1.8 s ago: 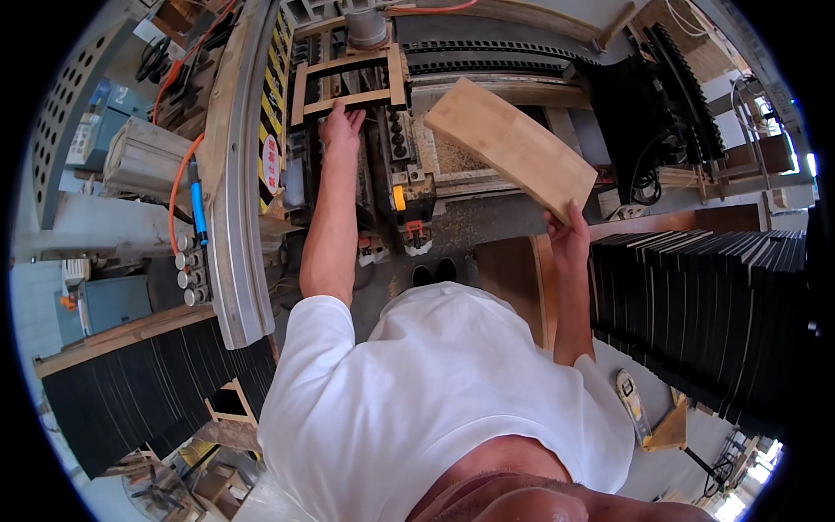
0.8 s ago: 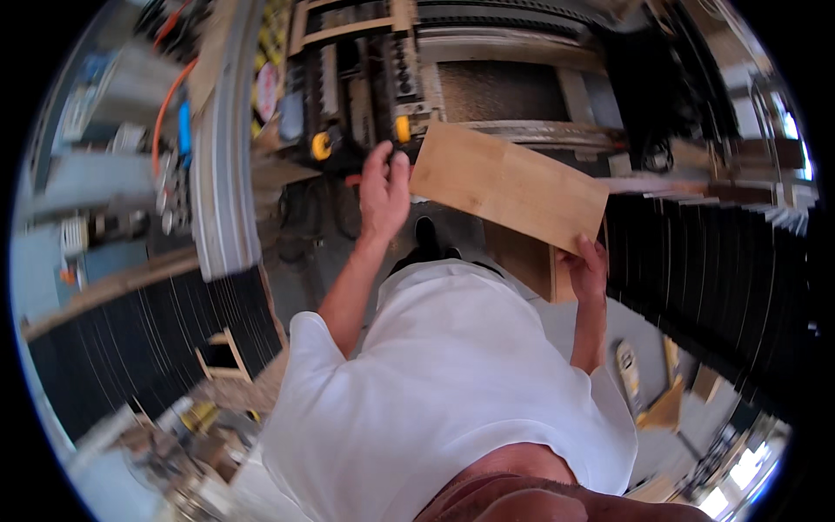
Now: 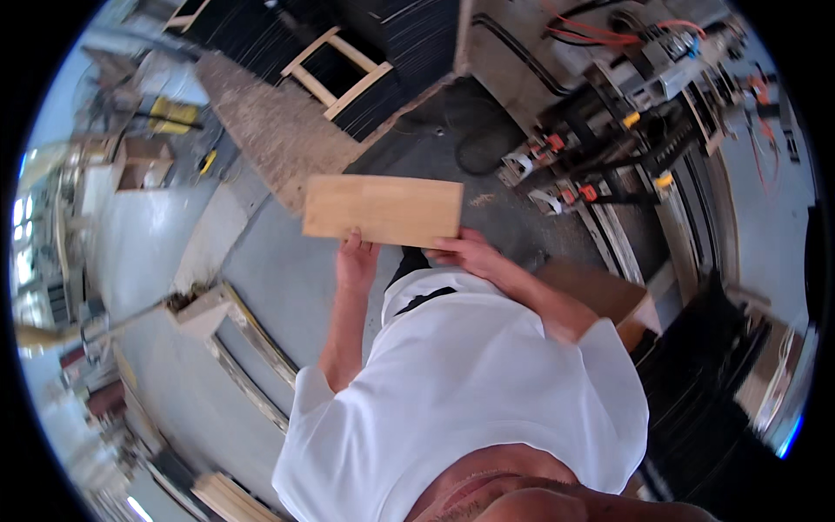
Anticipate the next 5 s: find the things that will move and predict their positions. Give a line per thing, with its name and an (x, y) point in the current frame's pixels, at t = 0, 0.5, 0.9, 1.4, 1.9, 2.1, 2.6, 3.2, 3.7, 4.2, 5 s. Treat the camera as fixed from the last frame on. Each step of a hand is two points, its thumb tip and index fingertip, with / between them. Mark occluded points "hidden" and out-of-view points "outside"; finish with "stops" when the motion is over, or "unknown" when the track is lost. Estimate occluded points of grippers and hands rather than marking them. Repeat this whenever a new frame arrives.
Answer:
solid wooden board: (382, 210) (303, 174) (304, 172) (322, 161) stops
light wooden frame: (705, 115) (705, 115) (705, 115) (705, 115) (705, 115) (690, 108) (683, 118) (671, 138) (647, 161) (587, 150) (533, 147)
light wooden frame: hidden hidden hidden hidden hidden (773, 300) (706, 138) (690, 105) (690, 95) (701, 86) (693, 91)
left hand: (349, 230)/(356, 220) (286, 173)/(291, 170) (306, 180)/(306, 180) (479, 212)/(478, 212) (677, 121)/(671, 126) (682, 97)/(671, 100) (661, 124)/(665, 120) (640, 141)/(639, 132) (595, 178)/(595, 163) (535, 171)/(533, 160) (487, 159)/(484, 152)
right hand: (438, 240)/(432, 235) (463, 219)/(468, 214) (766, 373)/(767, 388) unknown

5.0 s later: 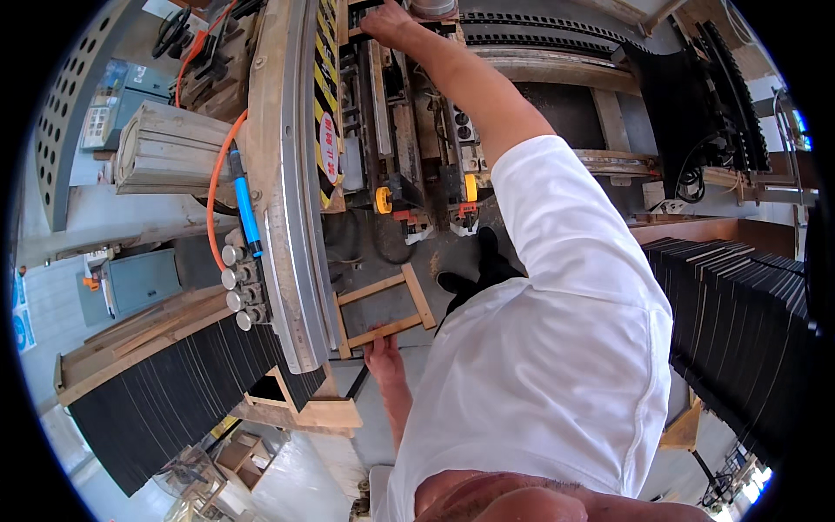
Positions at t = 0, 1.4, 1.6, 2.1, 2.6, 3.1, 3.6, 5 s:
light wooden frame: (381, 311) (411, 299) (412, 299) (416, 303) (413, 301) (411, 305) (408, 312) (432, 326)
light wooden frame: (398, 18) hidden hidden hidden hidden (371, 15) hidden hidden
left hand: (377, 336)/(373, 328) (411, 319)/(408, 313) (413, 318)/(410, 313) (420, 317)/(416, 314) (416, 315)/(410, 312) (414, 319)/(411, 317) (411, 327)/(408, 320) (427, 345)/(432, 335)
right hand: (376, 31)/(376, 29) (371, 31)/(362, 28) (378, 33)/(342, 37) (376, 26)/(366, 22) (377, 29)/(366, 24) (377, 26)/(375, 23) (343, 60)/(339, 50) (487, 310)/(482, 311)

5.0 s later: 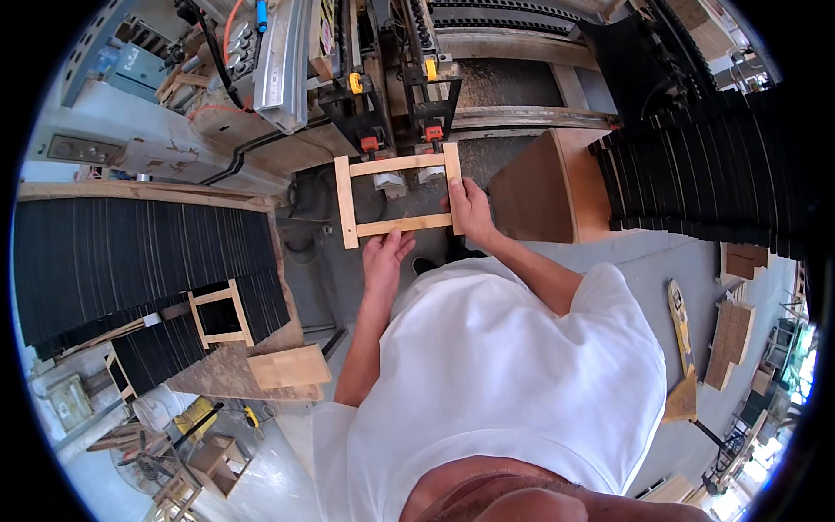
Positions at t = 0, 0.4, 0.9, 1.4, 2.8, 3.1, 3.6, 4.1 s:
light wooden frame: (399, 194) (404, 193) (404, 194) (361, 247) (290, 330) (345, 270) (409, 133) (460, 57)
left hand: (395, 230)/(401, 224) (398, 228)/(406, 224) (392, 228)/(401, 224) (375, 276)/(376, 267) (299, 354)/(296, 347) (342, 304)/(343, 295) (403, 166)/(406, 160) (455, 87)/(458, 89)
right hand: (455, 182)/(451, 194) (465, 178)/(454, 188) (467, 179)/(454, 192) (418, 239)/(418, 238) (396, 292)/(400, 284) (412, 260)/(414, 255) (462, 171)/(467, 142) (474, 108)/(470, 83)

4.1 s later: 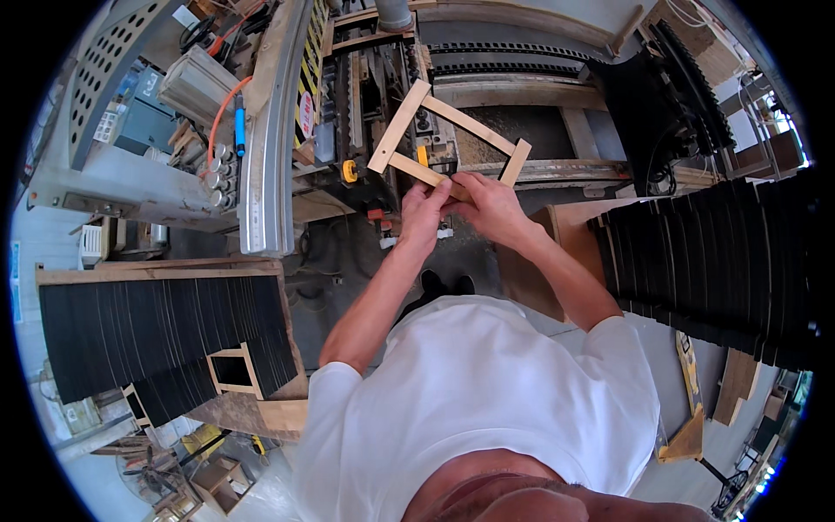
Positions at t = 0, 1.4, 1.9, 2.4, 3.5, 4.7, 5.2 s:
solid wooden board: (283, 415) (283, 415) (283, 415) (283, 415) (289, 412) (496, 283) (566, 168)
light wooden frame: (450, 146) (720, 106) hidden hidden hidden hidden hidden
left hand: (445, 180)/(449, 179) (477, 229)/(478, 230) (461, 231)/(464, 234) (448, 232)/(450, 237) (317, 409)/(320, 407) (470, 342)/(474, 326) (369, 82)/(381, 90)
right hand: (463, 204)/(458, 178) (717, 221)/(739, 172) unknown

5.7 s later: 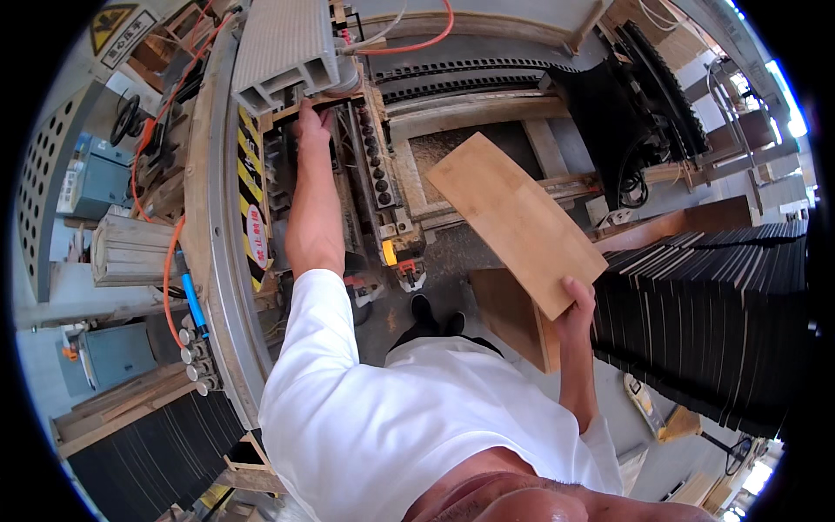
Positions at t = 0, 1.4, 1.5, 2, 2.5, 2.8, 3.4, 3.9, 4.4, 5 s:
solid wooden board: (517, 222) (355, 108) (345, 106) (342, 87) (337, 76) (334, 75) (331, 77) (334, 74) (325, 82) (325, 82)
light wooden frame: (308, 102) (356, 248) (357, 251) (360, 248) (362, 245) (362, 244) (375, 243) (380, 227) (339, 195) (330, 197)
left hand: (304, 97)/(311, 105) (348, 281)/(351, 275) (350, 283)/(352, 277) (355, 282)/(357, 277) (352, 282)/(355, 277) (352, 282)/(354, 277) (360, 283)/(361, 278) (362, 265)/(364, 262) (334, 222)/(342, 222) (329, 217)/(343, 208)
right hand: (569, 281)/(566, 255) (406, 101)/(396, 103) (392, 96)/(382, 98) (377, 72)/(376, 79) (376, 60)/(373, 63) (373, 60)/(369, 64) (364, 63)/(359, 69) (369, 55)/(361, 66) (384, 228)/(381, 208) (356, 223)/(354, 211)

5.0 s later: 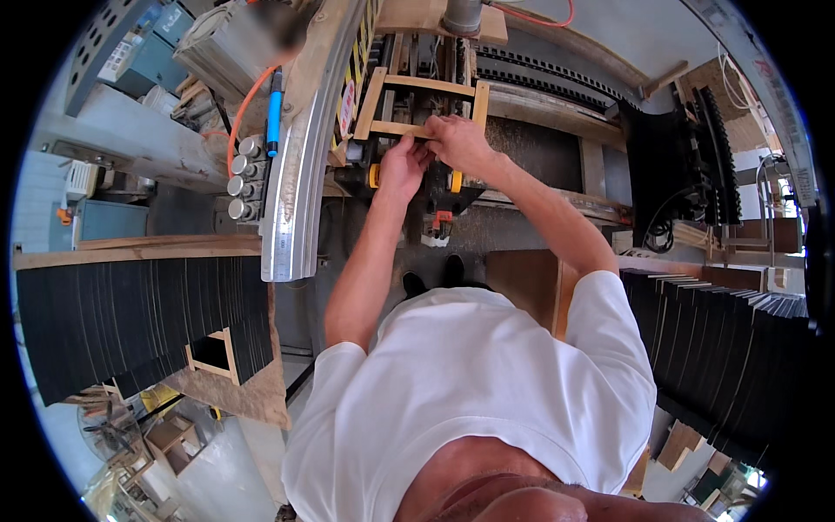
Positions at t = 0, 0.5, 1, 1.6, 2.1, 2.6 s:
light wooden frame: (421, 108) (412, 156) (391, 253) (361, 286) (295, 364) (256, 411)
light wooden frame: hidden (419, 85) (420, 59) (418, 54) (371, 146) (371, 146)
left hand: (406, 130)/(421, 129) (401, 178)/(404, 172) (383, 287)/(384, 275) (367, 317)/(364, 306) (306, 389)/(303, 377) (269, 432)/(266, 421)
right hand: (433, 143)/(436, 131) (426, 110)/(426, 105) (429, 78)/(419, 71) (423, 70)/(417, 58) (356, 285)/(349, 275) (327, 370)/(319, 358)

